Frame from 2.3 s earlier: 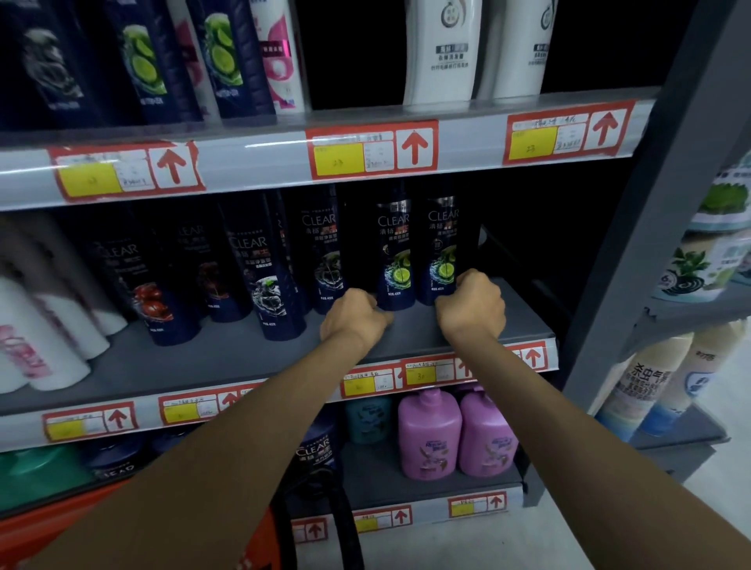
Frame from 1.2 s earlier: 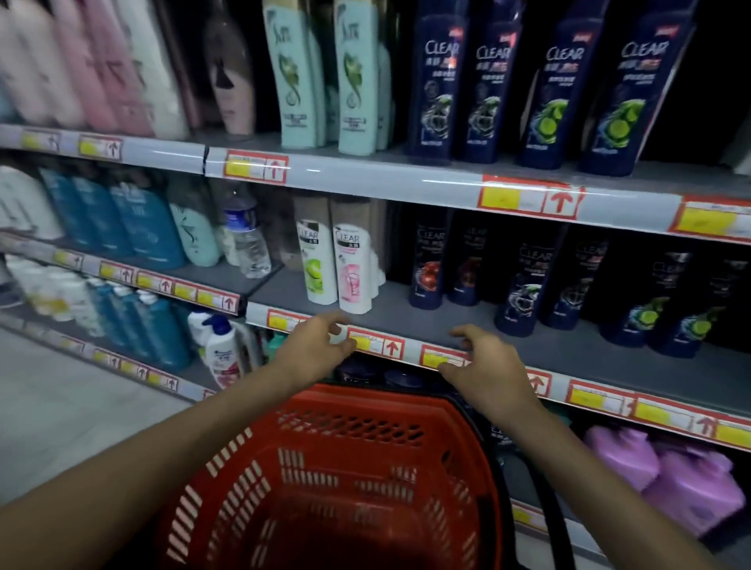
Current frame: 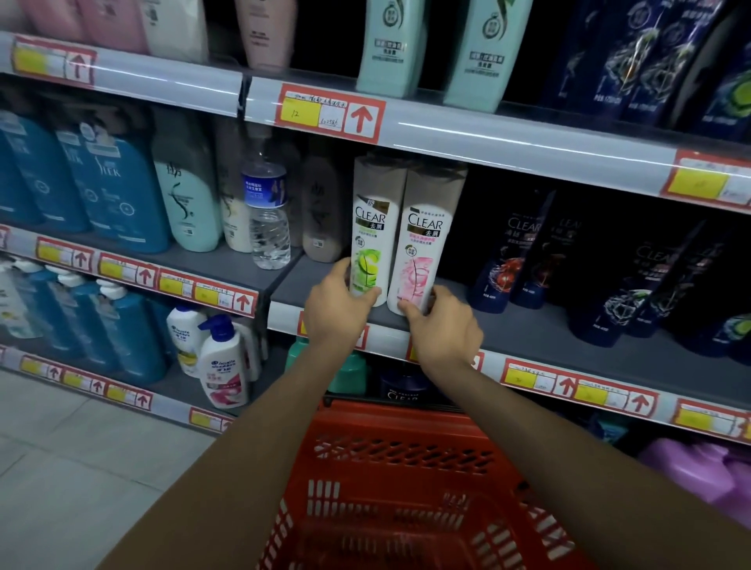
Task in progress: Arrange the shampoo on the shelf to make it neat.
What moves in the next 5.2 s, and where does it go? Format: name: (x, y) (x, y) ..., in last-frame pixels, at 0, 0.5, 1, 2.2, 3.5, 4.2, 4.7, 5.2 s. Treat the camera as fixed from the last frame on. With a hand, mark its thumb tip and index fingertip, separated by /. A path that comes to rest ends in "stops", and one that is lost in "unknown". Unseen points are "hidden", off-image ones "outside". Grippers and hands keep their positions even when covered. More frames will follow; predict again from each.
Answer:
left hand: (381, 287)/(360, 265) (405, 277)/(391, 282) (489, 326)/(470, 289) (491, 312)/(472, 283) (605, 314)/(589, 302) (639, 374)/(570, 295) (477, 422)/(414, 304) (307, 497)/(270, 411)
right hand: (404, 298)/(428, 302) (461, 318)/(465, 295) (541, 326)/(541, 299) (496, 299)/(514, 297) (616, 319)/(626, 313) (663, 407)/(706, 314) (651, 484)/(678, 326) outside/(579, 473)

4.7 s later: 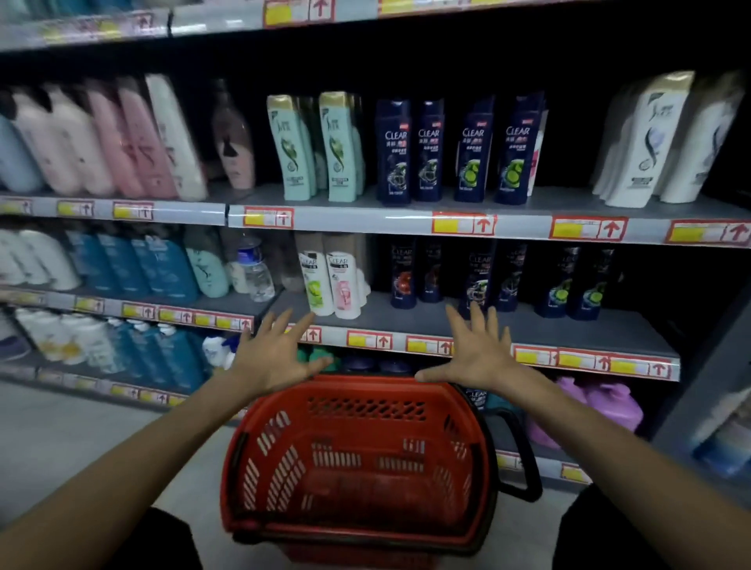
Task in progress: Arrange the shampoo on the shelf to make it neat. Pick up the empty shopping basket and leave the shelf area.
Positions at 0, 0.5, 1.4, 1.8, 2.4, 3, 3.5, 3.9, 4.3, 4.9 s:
red shopping basket: (361, 464) (361, 464) (381, 523) (394, 525) (590, 449) hidden hidden hidden hidden hidden
left hand: (332, 355)/(312, 308) (285, 428)/(262, 384) (278, 428)/(250, 450) (266, 404)/(241, 420) (438, 251)/(421, 272) outside unknown
right hand: (413, 373)/(450, 301) (433, 458)/(450, 401) (468, 449)/(480, 455) (512, 424)/(534, 450) outside unknown

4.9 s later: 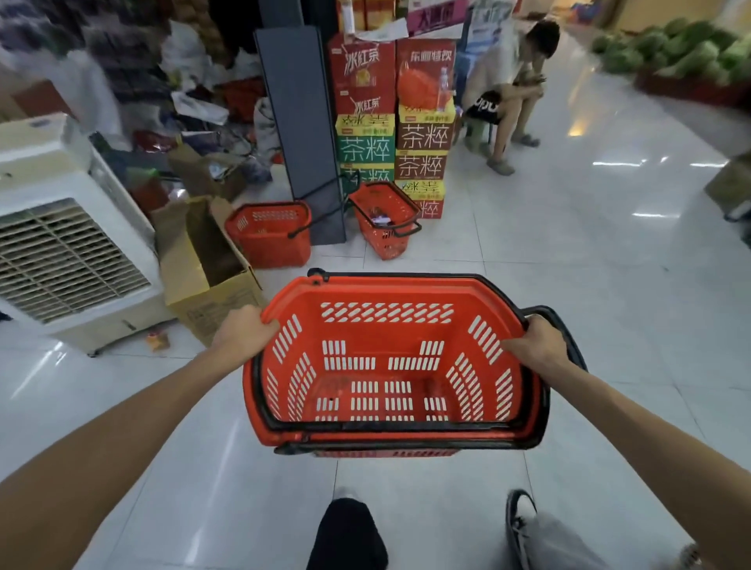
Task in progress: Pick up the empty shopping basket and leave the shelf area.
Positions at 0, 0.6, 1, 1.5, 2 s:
red shopping basket: (391, 364) (383, 215) (391, 205) (393, 224) (388, 205)
left hand: (284, 316)/(277, 336) (312, 194)/(307, 199) (336, 186)/(332, 192) (344, 213)/(345, 221) (348, 192)/(346, 193)
right hand: (504, 347)/(511, 344) (452, 202)/(465, 196) (440, 196)/(450, 192) (438, 212)/(444, 213) (429, 200)/(438, 202)

